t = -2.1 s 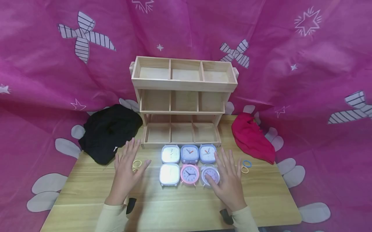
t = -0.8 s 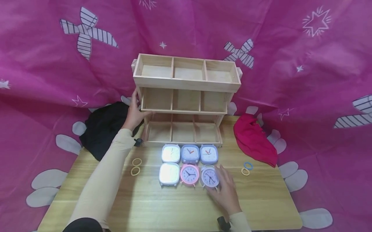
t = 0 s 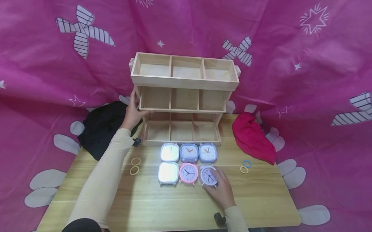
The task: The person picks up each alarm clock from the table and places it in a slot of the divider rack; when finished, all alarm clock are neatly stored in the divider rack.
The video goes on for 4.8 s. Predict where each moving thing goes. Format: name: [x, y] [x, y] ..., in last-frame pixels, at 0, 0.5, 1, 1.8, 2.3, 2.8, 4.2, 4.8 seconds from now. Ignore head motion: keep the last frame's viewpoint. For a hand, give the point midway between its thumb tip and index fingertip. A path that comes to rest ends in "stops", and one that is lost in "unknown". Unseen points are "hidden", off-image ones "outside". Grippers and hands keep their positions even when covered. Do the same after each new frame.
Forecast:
round lavender alarm clock: [209, 177] [211, 178] [217, 163] [204, 135] stops
right hand: [203, 178] [204, 180] [210, 164] [198, 137] [197, 135] [197, 135] [185, 177] [181, 178]

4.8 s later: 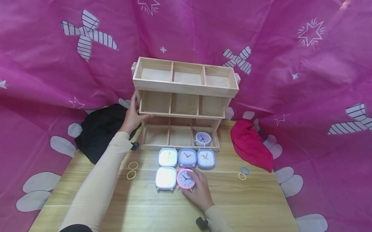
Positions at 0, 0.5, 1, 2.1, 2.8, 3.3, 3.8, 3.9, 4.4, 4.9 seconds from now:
round pink alarm clock: [186, 179] [186, 179] [191, 182] [180, 138] stops
right hand: [179, 182] [179, 181] [183, 185] [174, 141] [172, 139] [171, 140] [171, 144] [171, 149] [174, 173] [166, 182]

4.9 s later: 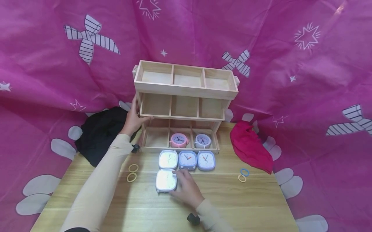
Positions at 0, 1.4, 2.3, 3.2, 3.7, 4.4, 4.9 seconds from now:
square white alarm clock: [166, 181] [164, 184] [164, 170] [155, 136] stops
right hand: [166, 183] [160, 188] [158, 175] [149, 139] [150, 139] [149, 141] [161, 143]

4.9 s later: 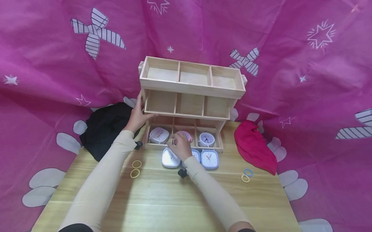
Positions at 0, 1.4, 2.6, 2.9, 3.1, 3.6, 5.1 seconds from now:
square blue alarm clock: [209, 159] [209, 158] [220, 143] [219, 126] [217, 117] [215, 106] [215, 107]
right hand: [165, 141] [203, 161] [213, 144] [212, 126] [210, 118] [207, 108] [195, 142]

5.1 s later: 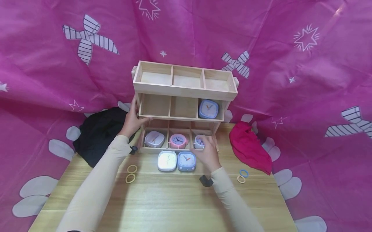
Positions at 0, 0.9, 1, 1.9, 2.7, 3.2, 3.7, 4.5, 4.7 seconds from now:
square blue alarm clock: [187, 161] [186, 161] [186, 161] [186, 169] [186, 140] [184, 108] [181, 106] stops
right hand: [190, 144] [183, 163] [182, 164] [179, 169] [180, 146] [178, 113] [174, 110] stops

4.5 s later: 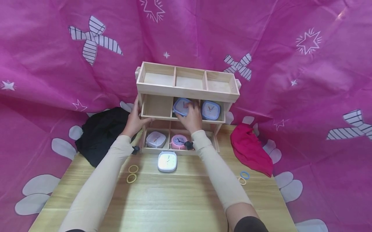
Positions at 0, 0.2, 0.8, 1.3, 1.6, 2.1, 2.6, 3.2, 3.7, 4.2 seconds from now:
square white alarm clock: [167, 162] [167, 162] [167, 162] [167, 161] [166, 161] [166, 163] [167, 168] [164, 170] [162, 131] [158, 107]
right hand: [177, 111] [177, 112] [171, 137] [163, 162] [161, 162] [160, 163] [163, 168] [160, 171] [157, 135] [152, 112]

